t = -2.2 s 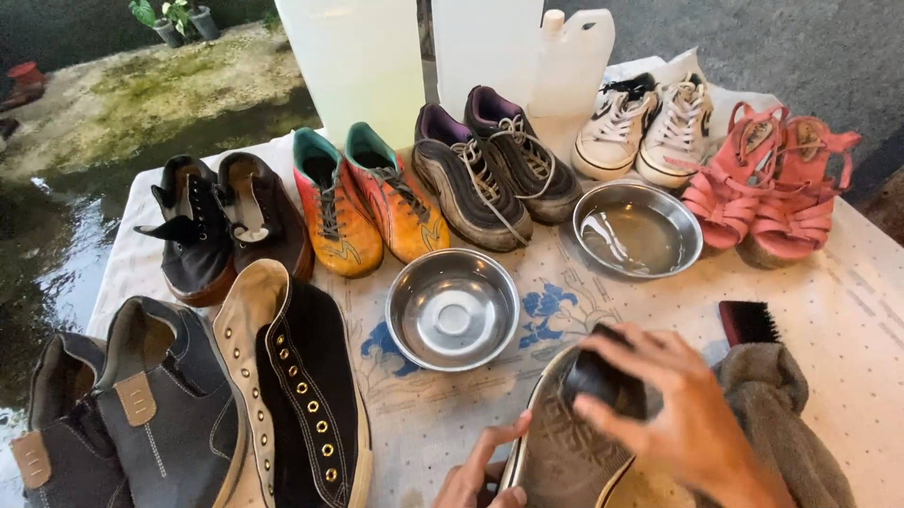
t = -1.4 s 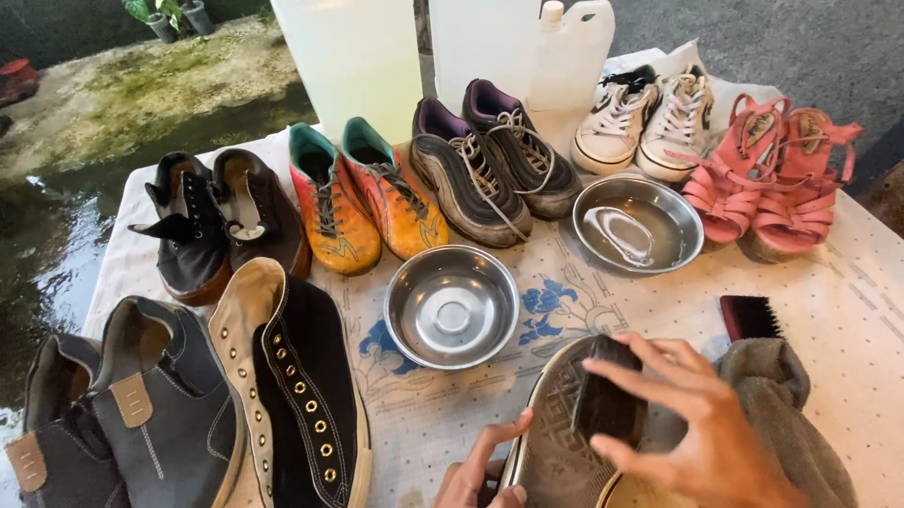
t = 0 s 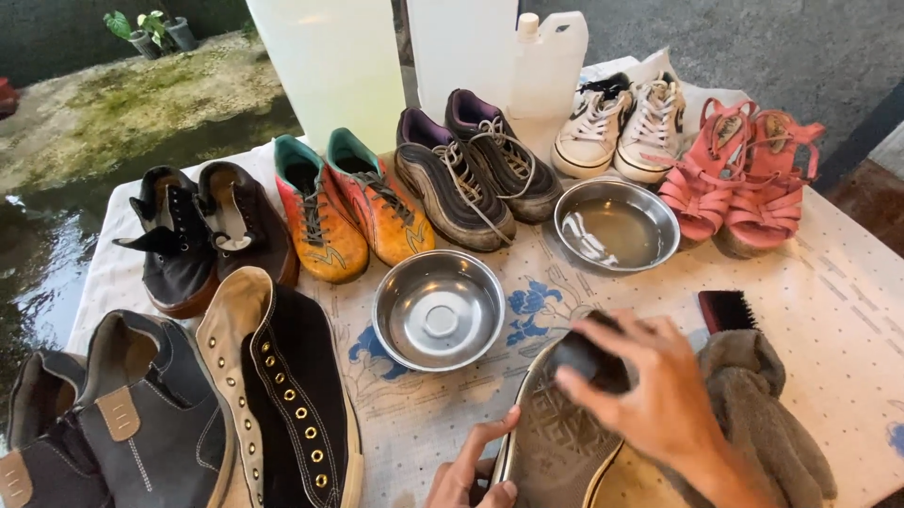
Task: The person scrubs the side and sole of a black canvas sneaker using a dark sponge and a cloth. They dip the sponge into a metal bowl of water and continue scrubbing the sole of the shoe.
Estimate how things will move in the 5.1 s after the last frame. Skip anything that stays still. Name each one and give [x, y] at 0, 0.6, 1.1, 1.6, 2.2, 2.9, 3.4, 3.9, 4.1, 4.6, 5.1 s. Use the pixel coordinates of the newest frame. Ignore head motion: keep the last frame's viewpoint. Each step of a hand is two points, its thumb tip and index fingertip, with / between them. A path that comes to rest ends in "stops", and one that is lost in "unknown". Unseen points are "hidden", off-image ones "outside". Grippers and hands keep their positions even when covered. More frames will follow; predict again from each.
black canvas sneaker with brown sole: [551, 470] [557, 469] [563, 464] [566, 469] [570, 471] [570, 468] [572, 470] [566, 471] stops
dark sponge-like scrubber: [590, 358] [582, 346] [583, 325] [590, 324] [585, 324] [582, 348] [588, 329] [598, 332] [586, 367] [589, 342] [594, 334]
left hand: [510, 477]/[523, 413] [517, 474]/[527, 415] [529, 483]/[533, 415] [535, 479]/[539, 417] [537, 490]/[533, 416] [534, 486]/[534, 416] [535, 492]/[533, 416] [529, 487]/[535, 416] stops
right hand: [561, 384]/[568, 323] [554, 361]/[561, 315] [557, 356]/[564, 307] [563, 353]/[571, 306] [558, 352]/[567, 302] [557, 371]/[561, 316] [560, 358]/[573, 309] [572, 356]/[586, 310] [567, 393]/[570, 327] [562, 366]/[575, 311] [573, 350]/[580, 305]

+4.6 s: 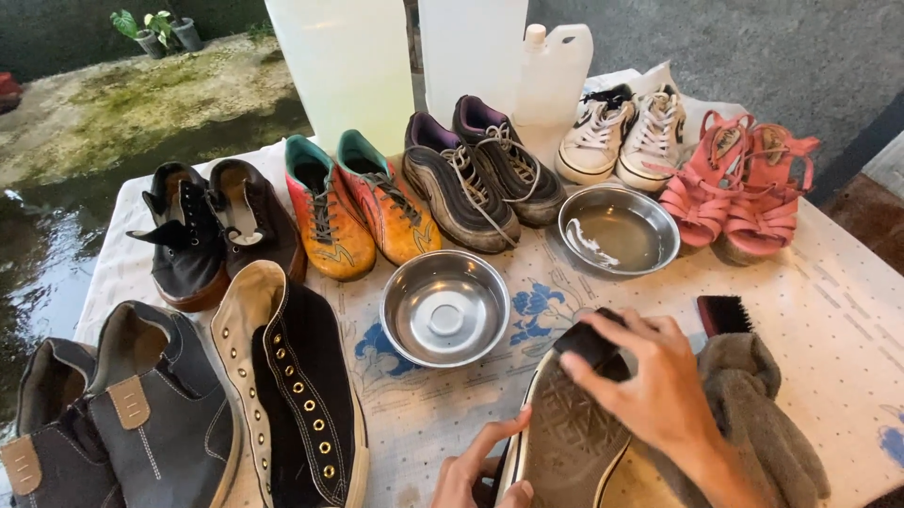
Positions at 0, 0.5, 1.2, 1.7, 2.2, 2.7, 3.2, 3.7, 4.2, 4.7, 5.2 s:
dark sponge-like scrubber: [592, 344] [596, 337] [585, 353] [596, 345] [598, 374] [619, 351] [619, 373] [611, 345] [610, 348] [601, 381] [622, 354]
right hand: [565, 366]/[578, 314] [575, 351]/[583, 309] [560, 380]/[564, 322] [582, 374]/[581, 319] [590, 410]/[584, 340] [606, 391]/[603, 327] [608, 407]/[603, 340] [613, 379]/[590, 325] [608, 371]/[587, 323] [592, 413]/[578, 342] [610, 404]/[605, 334]

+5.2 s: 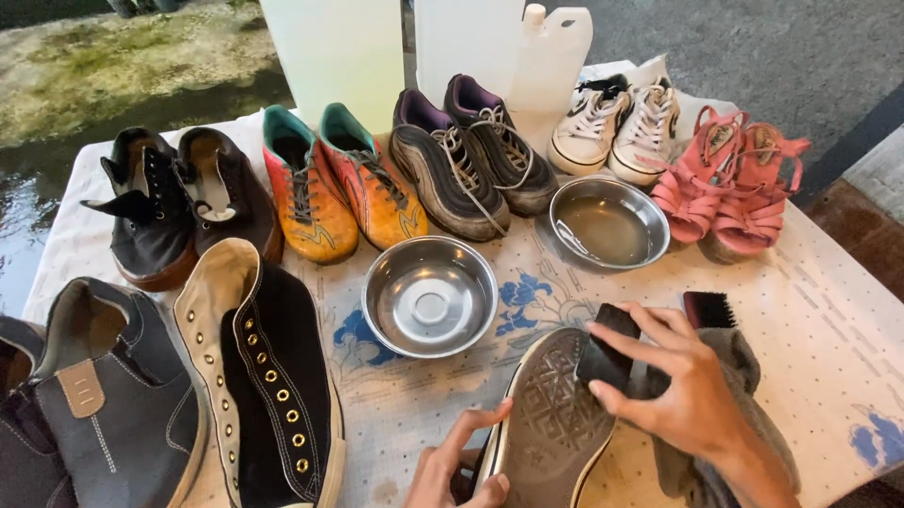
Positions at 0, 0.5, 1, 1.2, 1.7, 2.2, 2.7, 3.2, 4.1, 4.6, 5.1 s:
dark sponge-like scrubber: [609, 351] [600, 367] [582, 376] [578, 369] [589, 361] [586, 368] [582, 361] [579, 365] [587, 367] [587, 385] [589, 390]
right hand: [594, 401]/[592, 330] [584, 408]/[581, 337] [567, 415]/[564, 337] [559, 393]/[557, 328] [571, 394]/[568, 327] [571, 398]/[568, 330] [568, 400]/[559, 332] [564, 401]/[550, 334] [577, 408]/[563, 340] [577, 425]/[562, 357] [589, 435]/[567, 366]

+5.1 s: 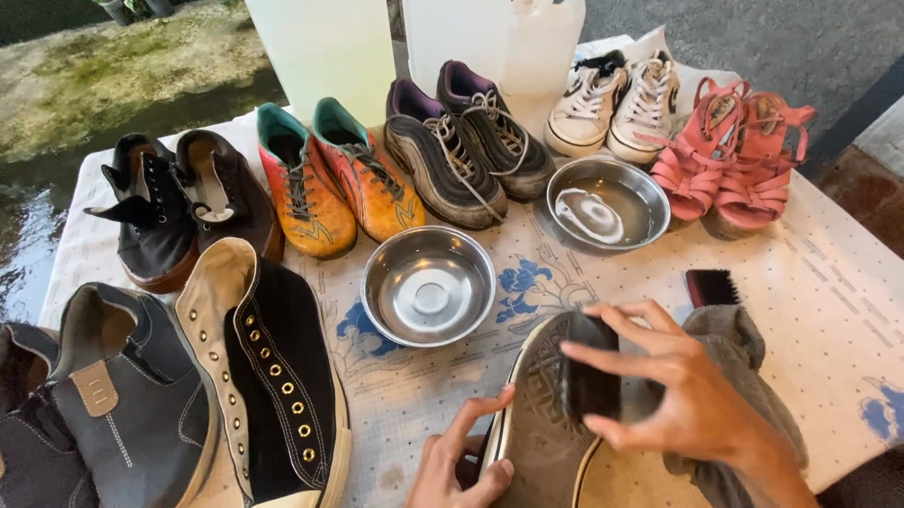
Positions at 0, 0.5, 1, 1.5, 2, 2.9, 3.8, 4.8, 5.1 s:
black canvas sneaker with brown sole: [545, 447] [545, 448] [547, 450] [547, 445] [546, 446] [543, 444] [532, 461] [509, 467] [503, 468]
dark sponge-like scrubber: [590, 368] [616, 359] [623, 374] [617, 384] [618, 392] [614, 360] [618, 350] [607, 385] [608, 373]
left hand: [513, 454]/[521, 396] [510, 458]/[519, 396] [512, 455]/[521, 391] [508, 457]/[522, 390] [510, 451]/[520, 391] [508, 449]/[517, 390] [515, 462]/[515, 357] [489, 463]/[501, 358] [491, 462]/[504, 362]
right hand: [592, 413]/[566, 346] [605, 406]/[595, 337] [606, 414]/[596, 345] [612, 424]/[608, 350] [608, 428]/[599, 361] [617, 394]/[597, 326] [607, 386]/[604, 319] [605, 421]/[587, 352] [603, 414]/[588, 344]

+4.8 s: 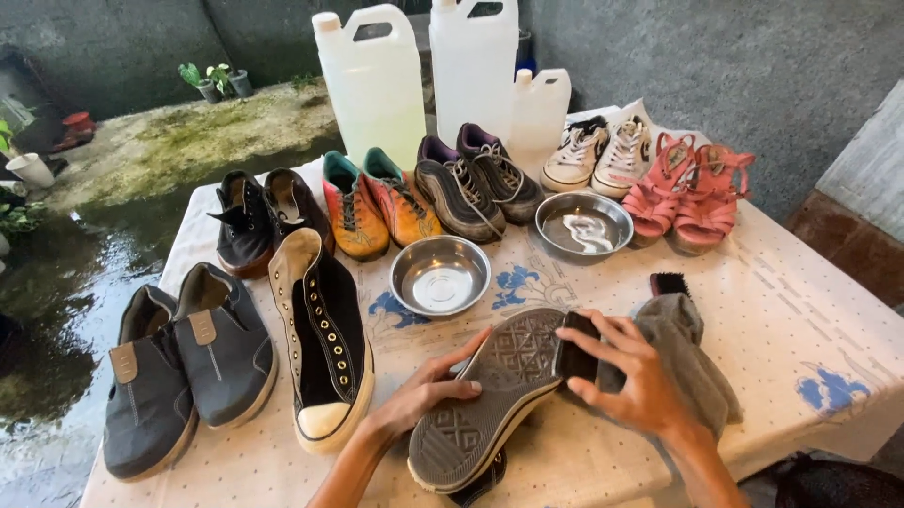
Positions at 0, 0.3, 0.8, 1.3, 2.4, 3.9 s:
black canvas sneaker with brown sole: [492, 395] [488, 398] [470, 391] [490, 356] stops
dark sponge-like scrubber: [576, 349] [577, 338] [550, 327] [547, 295] [554, 313] [561, 310]
left hand: [475, 384]/[491, 319] [477, 384]/[494, 323] [464, 376]/[479, 313] [483, 337]/[484, 286] [489, 360]/[485, 288] [484, 358]/[483, 290]
right hand: [573, 375]/[562, 325] [571, 369]/[562, 318] [538, 356]/[533, 310] [537, 319]/[531, 277] [542, 328]/[533, 287] [548, 333]/[552, 286]

